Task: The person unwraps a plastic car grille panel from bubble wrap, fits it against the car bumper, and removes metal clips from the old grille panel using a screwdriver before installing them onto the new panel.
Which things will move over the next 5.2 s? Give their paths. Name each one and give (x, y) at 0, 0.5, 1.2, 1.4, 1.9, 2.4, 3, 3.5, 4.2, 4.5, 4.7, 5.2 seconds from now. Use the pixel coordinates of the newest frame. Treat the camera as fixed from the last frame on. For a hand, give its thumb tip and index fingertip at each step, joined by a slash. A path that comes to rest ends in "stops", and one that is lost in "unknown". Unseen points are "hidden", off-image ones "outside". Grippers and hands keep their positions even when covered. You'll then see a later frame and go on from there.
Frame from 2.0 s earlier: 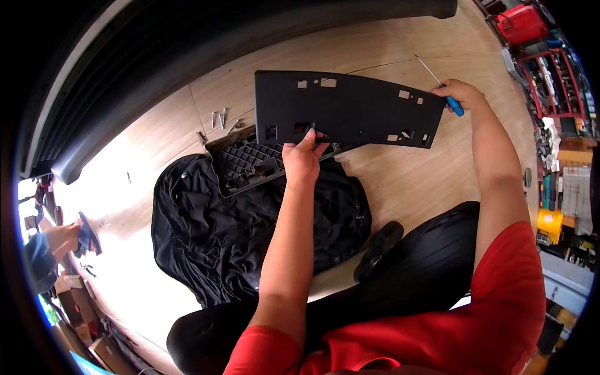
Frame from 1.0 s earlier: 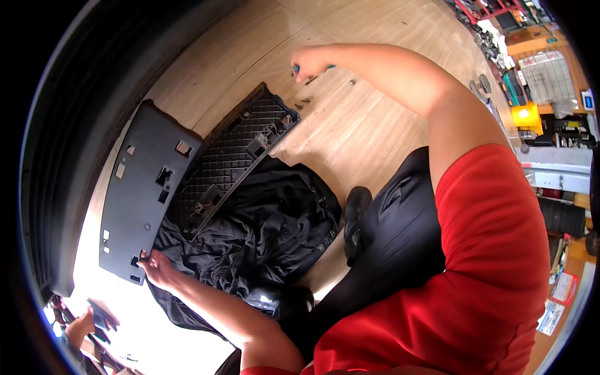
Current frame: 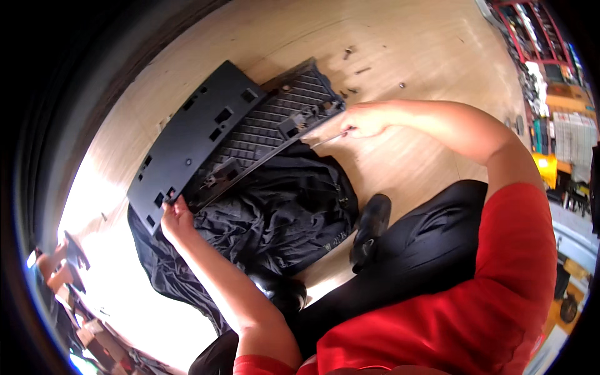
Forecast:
blue-handled screwdriver: (342, 135) (342, 130) (352, 130) (351, 137) (345, 150) (347, 148) (346, 150) (347, 150) (344, 149) (344, 151) (347, 150) (323, 135)
small metal clip: (300, 122) (300, 122) (300, 122) (300, 122) (300, 122) (301, 130) (301, 134) stops
left hand: (163, 204)/(165, 197) (167, 212)/(169, 205) (284, 137)/(282, 130) (291, 134)/(292, 128) (304, 152)/(300, 143) (296, 142)/(302, 140) (290, 140)/(300, 137) (296, 141)/(301, 137) (303, 143)/(303, 139) (303, 142)/(304, 137) (305, 140)/(307, 135) (303, 136)/(305, 131)
right hand: (353, 137)/(347, 137) (350, 137)/(334, 131) (338, 130)/(327, 128) (331, 134)/(325, 137) (327, 144)/(321, 147) (328, 141)/(324, 149) (330, 146)/(321, 150) (326, 144)/(321, 152) (324, 146)/(320, 152) (322, 147)/(320, 153) (324, 145)/(322, 149) (327, 137)/(331, 135)

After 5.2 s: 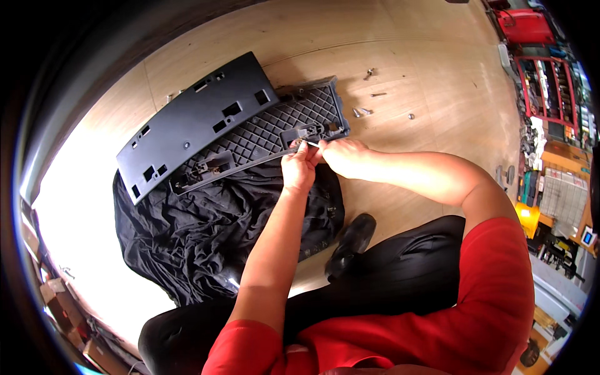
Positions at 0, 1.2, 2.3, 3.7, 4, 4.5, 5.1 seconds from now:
worn ribbed plastic grille panel: (260, 135) (267, 136) (247, 138) stops
blue-handled screwdriver: (323, 147) (347, 155) (331, 166) (326, 168) (323, 173) stops
small metal clip: (299, 142) hidden (292, 148) (288, 151) stops
left hand: (303, 142)/(306, 138) (304, 141)/(308, 141) (283, 150)/(294, 148) (276, 151)/(291, 152) stops
right hand: (327, 150)/(331, 149) (327, 155)/(326, 156) (310, 163)/(314, 167) (305, 164)/(306, 171) (302, 168)/(305, 172) (304, 167)/(306, 175) (311, 165)/(315, 166)

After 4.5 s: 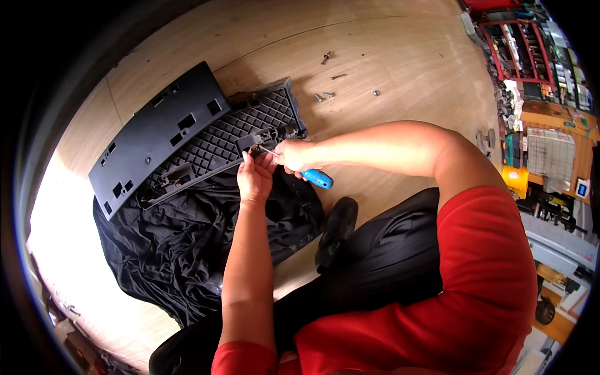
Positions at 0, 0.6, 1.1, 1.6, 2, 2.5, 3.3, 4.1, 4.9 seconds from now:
worn ribbed plastic grille panel: (222, 142) (221, 143) (223, 141) (223, 139) (218, 148) (220, 144) (217, 145) (213, 151) (214, 151)
blue-handled screwdriver: (295, 166) (297, 166) (298, 165) (299, 161) (293, 168) (302, 165) (297, 164) (277, 148) (272, 150)
small metal clip: (255, 148) (255, 150) (255, 149) (258, 147) (252, 154) (256, 151) (255, 151) (254, 159) (254, 161)
left hand: (244, 152)/(257, 147) (246, 153)/(259, 150) (244, 152)/(258, 148) (247, 152)/(260, 152) (259, 153)/(264, 151) (269, 154)/(267, 147) (266, 156)/(272, 157) (271, 164)/(270, 153) (270, 159)/(270, 151)
right hand: (273, 161)/(277, 168) (281, 157)/(286, 159) (276, 160)/(279, 166) (276, 160)/(280, 160) (275, 163)/(279, 167) (279, 163)/(290, 170) (273, 165)/(276, 176) (292, 147)/(283, 148) (287, 144)/(279, 144)

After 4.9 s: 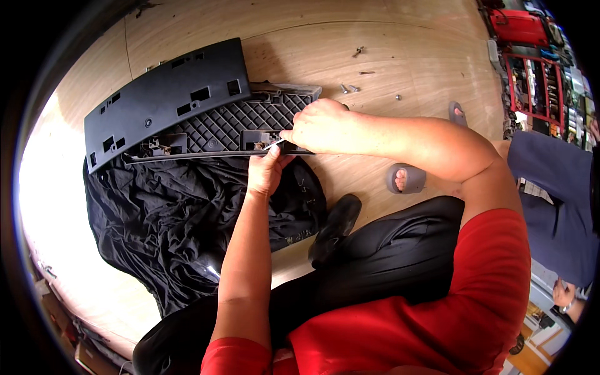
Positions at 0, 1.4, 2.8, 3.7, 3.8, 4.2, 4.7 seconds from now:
worn ribbed plastic grille panel: (220, 127) (219, 126) (210, 126) (214, 125) (213, 126) (209, 130) (176, 174)
blue-handled screwdriver: (285, 140) (285, 147) (285, 129) (273, 133) (272, 133) (276, 129) (235, 110)
small metal clip: (262, 144) (256, 145) (251, 144) (226, 147) (226, 148) (215, 157) (222, 130)
left hand: (279, 146)/(279, 136) (270, 146)/(270, 140) (260, 144)/(263, 134) (235, 143)/(222, 142) (233, 143)/(222, 141) (203, 152)/(205, 152) (228, 124)/(236, 125)
right hand: (302, 138)/(292, 135) (302, 155)/(287, 141) (299, 144)/(288, 127) (287, 137)/(283, 132) (286, 138)/(282, 131) (281, 140)/(285, 130) (235, 126)/(230, 124)

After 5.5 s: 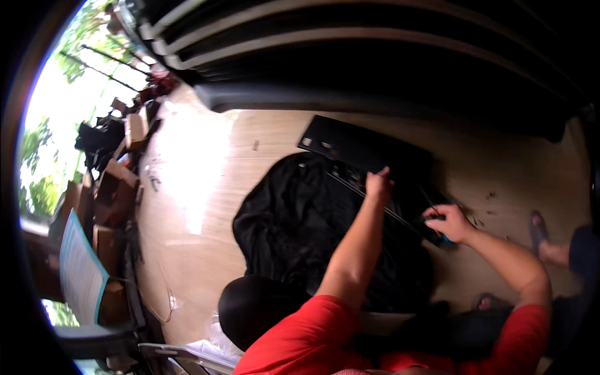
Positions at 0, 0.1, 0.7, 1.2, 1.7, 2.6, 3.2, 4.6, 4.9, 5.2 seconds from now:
smooth black plastic panel with cutouts: (367, 153) (356, 149) (398, 177) (408, 167) (418, 183) (414, 179) (411, 175) (399, 170) (408, 179) (409, 186)
blue-handled screwdriver: (437, 214) (424, 211) (443, 198) (437, 206) (438, 208) (425, 214) (431, 206) (431, 214) (431, 222) (434, 219)
small metal clip: (421, 203) (423, 203) (437, 203) (431, 211) (431, 213) (424, 217) (425, 212) hidden hidden (433, 222)
left hand: (377, 165)/(373, 167) (374, 167)/(371, 168) (402, 210)/(405, 195) (414, 203)/(417, 197) (418, 211)/(422, 206) (417, 212)/(423, 207) (419, 212)/(423, 206) (435, 209)/(434, 207) (431, 214)/(430, 206) (429, 223)/(432, 215)
right hand: (422, 222)/(418, 218) (418, 223)/(413, 218) (439, 209)/(435, 200) (435, 216)/(431, 208) (438, 216)/(432, 210) (432, 217)/(427, 212) (431, 215)/(427, 209) (437, 219)/(435, 205) (438, 222)/(436, 212) (435, 226)/(435, 219)

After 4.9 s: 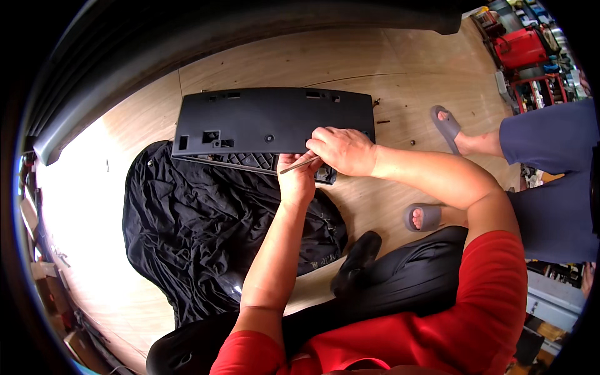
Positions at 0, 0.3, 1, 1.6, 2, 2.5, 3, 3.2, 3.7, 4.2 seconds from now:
smooth black plastic panel with cutouts: (272, 119) (278, 126) (274, 132) (277, 145) (277, 201) (245, 211) (215, 236) (231, 231) (252, 231) (268, 226)
blue-handled screwdriver: (314, 159) (317, 154) (323, 130) (347, 117) (328, 216) (330, 205) (329, 173) (329, 157) (345, 128) (347, 127)
small metal clip: hidden (317, 158) (316, 146) hidden hidden hidden hidden hidden hidden hidden
left hand: (311, 150)/(305, 141) (313, 160)/(312, 149) (316, 164)/(314, 148) (319, 173)/(318, 158) (295, 170)/(311, 163) (274, 157)/(281, 155) (253, 144)/(254, 147) (247, 145)/(250, 147) (248, 139)/(240, 144) (245, 136)/(232, 141)
right hand: (323, 156)/(315, 145) (322, 160)/(319, 153) (319, 141)/(321, 140) (334, 121)/(337, 116) (345, 225)/(345, 218) (346, 218)/(344, 212) (340, 194)/(335, 189) (339, 180)/(333, 175) (334, 144)/(333, 142) (336, 142)/(330, 138)

